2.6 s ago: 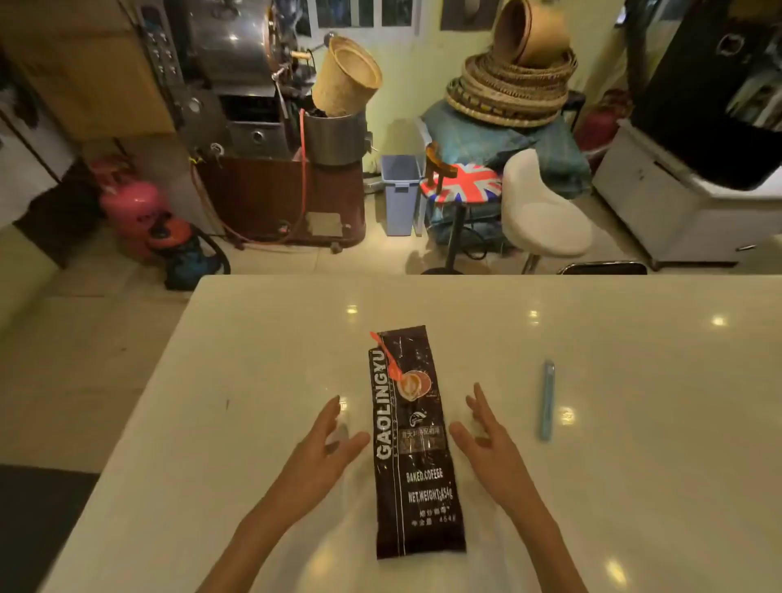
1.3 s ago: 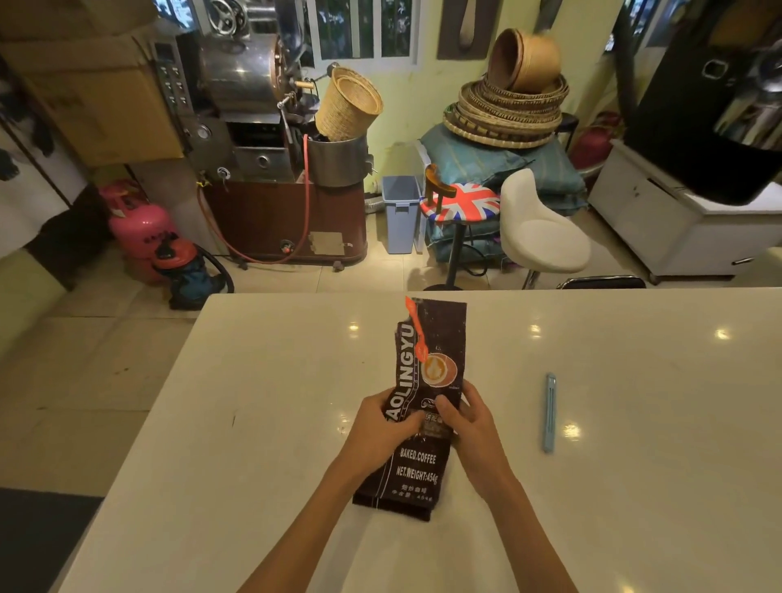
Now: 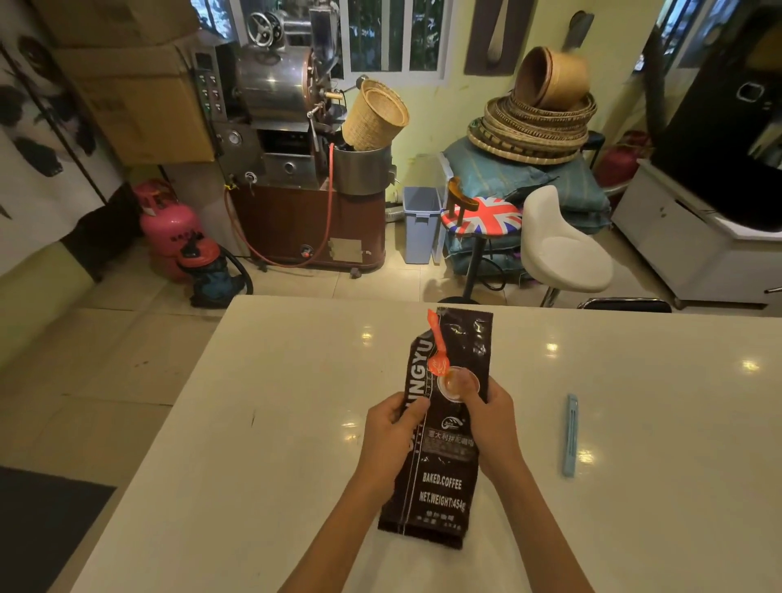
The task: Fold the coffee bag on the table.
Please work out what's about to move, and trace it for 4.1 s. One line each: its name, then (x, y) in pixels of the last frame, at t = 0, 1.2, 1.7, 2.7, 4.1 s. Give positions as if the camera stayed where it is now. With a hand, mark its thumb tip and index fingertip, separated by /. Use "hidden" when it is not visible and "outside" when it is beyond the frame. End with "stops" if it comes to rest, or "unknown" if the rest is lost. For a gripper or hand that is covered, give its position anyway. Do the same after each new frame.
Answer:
dark brown coffee bag: (440, 425) (445, 436) (443, 449) (434, 462) (423, 420)
left hand: (425, 400)/(434, 397) (436, 401)/(431, 401) (431, 409)/(443, 412) (419, 401)/(420, 405) (416, 409)/(423, 381)
right hand: (458, 371)/(451, 371) (447, 351)/(443, 357) (453, 362)/(446, 366) (436, 375)/(427, 353) (449, 411)/(447, 386)

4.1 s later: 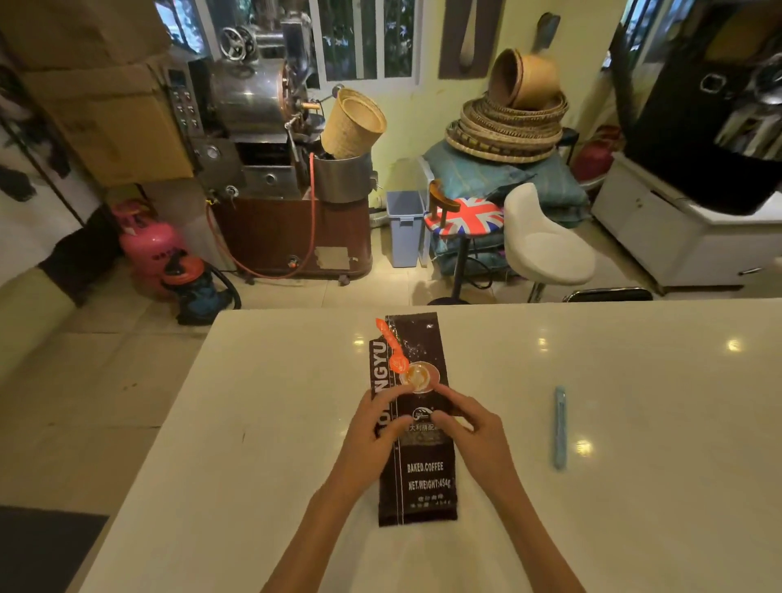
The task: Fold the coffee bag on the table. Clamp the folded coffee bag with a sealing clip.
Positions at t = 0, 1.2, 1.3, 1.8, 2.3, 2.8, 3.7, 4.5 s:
dark brown coffee bag: (413, 424) (415, 446) (414, 450) (417, 466) (421, 477) (398, 450) (377, 451) (418, 466)
light blue sealing clip: (560, 428) (560, 428) (560, 428) (560, 428) (560, 428) (560, 428) (560, 428) (419, 423)
left hand: (406, 414)/(411, 386) (394, 396)/(395, 400) (391, 397)/(396, 401) (373, 408)/(404, 425) (411, 417)/(410, 423) (378, 397)/(383, 402) (337, 398)/(343, 401) (393, 397)/(402, 414)
right hand: (439, 414)/(434, 388) (426, 395)/(426, 400) (418, 402)/(427, 405) (459, 405)/(433, 437) (425, 416)/(420, 409) (513, 384)/(513, 386) (569, 401)/(580, 410) (424, 435)/(425, 429)

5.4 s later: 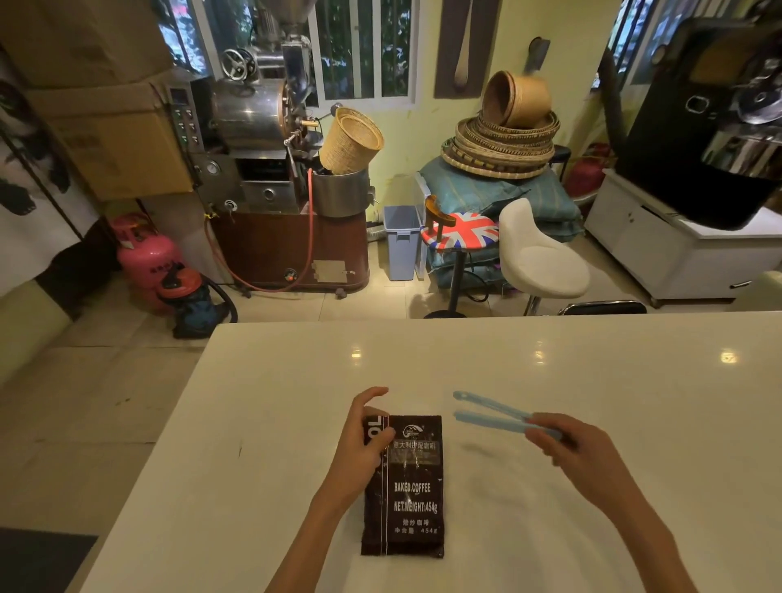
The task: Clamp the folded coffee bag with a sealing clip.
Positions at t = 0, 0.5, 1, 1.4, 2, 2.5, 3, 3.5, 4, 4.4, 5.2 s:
dark brown coffee bag: (404, 484) (414, 489) (418, 489) (421, 483) (423, 487) (423, 486) (423, 485) (422, 483) (426, 473) (432, 471) (423, 474)
light blue sealing clip: (506, 417) (434, 438) (425, 432) (429, 425) (429, 431) (427, 430) (425, 429) (423, 427) (427, 421) (433, 420) (436, 420)
left hand: (391, 430)/(389, 392) (392, 438)/(395, 403) (396, 448)/(390, 403) (400, 441)/(384, 418) (403, 443)/(404, 426) (397, 425)/(404, 421) (394, 428)/(399, 420) (393, 426)/(397, 418) (395, 418)/(396, 407) (405, 416)/(411, 401) (411, 426)/(409, 421)
right hand: (530, 436)/(527, 426) (457, 444)/(464, 424) (443, 432)/(448, 415) (451, 431)/(458, 415) (451, 432)/(458, 415) (449, 433)/(457, 416) (445, 432)/(453, 415) (445, 430)/(452, 413) (426, 423)/(440, 421) (436, 422)/(444, 413) (437, 422)/(441, 419)

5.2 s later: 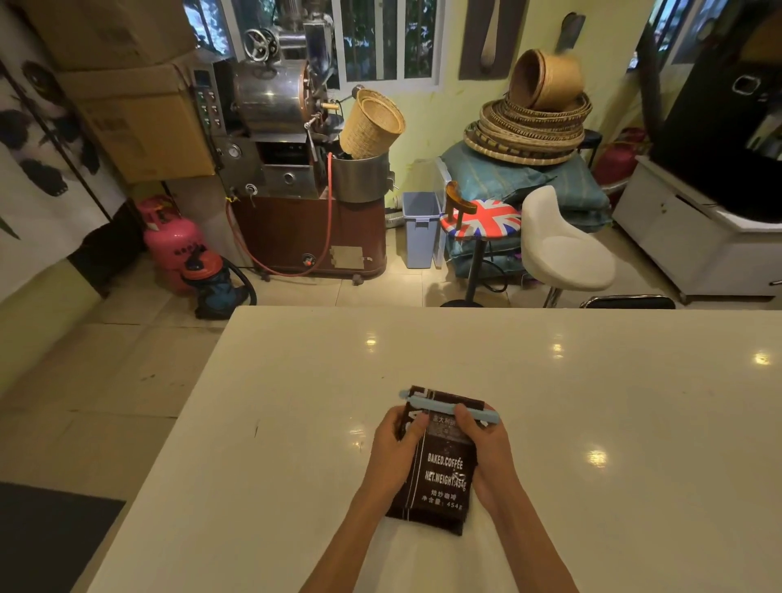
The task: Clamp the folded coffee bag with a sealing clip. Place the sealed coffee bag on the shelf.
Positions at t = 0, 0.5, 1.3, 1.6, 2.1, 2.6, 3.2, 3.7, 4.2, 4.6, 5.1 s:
dark brown coffee bag: (435, 461) (436, 467) (430, 471) (428, 460) (416, 452) (368, 430) outside hidden hidden hidden hidden
light blue sealing clip: (450, 408) (436, 412) (428, 417) (424, 408) (402, 402) (362, 377) (533, 564) hidden hidden hidden hidden
left hand: (424, 413)/(423, 409) (422, 419)/(430, 414) (400, 412)/(405, 403) (408, 409)/(396, 392) (384, 406)/(384, 408) (335, 404)/(349, 414) (483, 576)/outside unknown
right hand: (451, 411)/(455, 408) (436, 416)/(437, 413) (429, 418)/(438, 417) (429, 406)/(434, 405) (421, 417)/(423, 417) (389, 405)/(380, 406) outside unknown

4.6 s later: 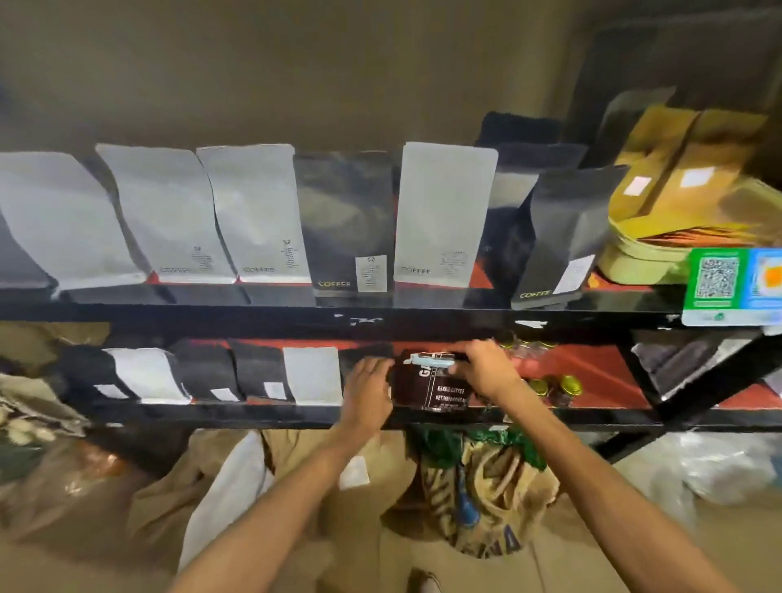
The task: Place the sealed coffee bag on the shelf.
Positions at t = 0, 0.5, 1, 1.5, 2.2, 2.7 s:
light blue sealing clip: (431, 361) (416, 358) stops
left hand: (384, 388)/(389, 360) (362, 355)/(368, 347) (360, 351)/(365, 353) (362, 359)/(368, 354) (375, 376)/(376, 337) (370, 403)/(368, 368)
right hand: (449, 371)/(443, 352) (431, 362)/(425, 350) (429, 365)/(424, 349) (429, 364)/(425, 349) (414, 364)/(430, 333) (408, 410)/(430, 363)

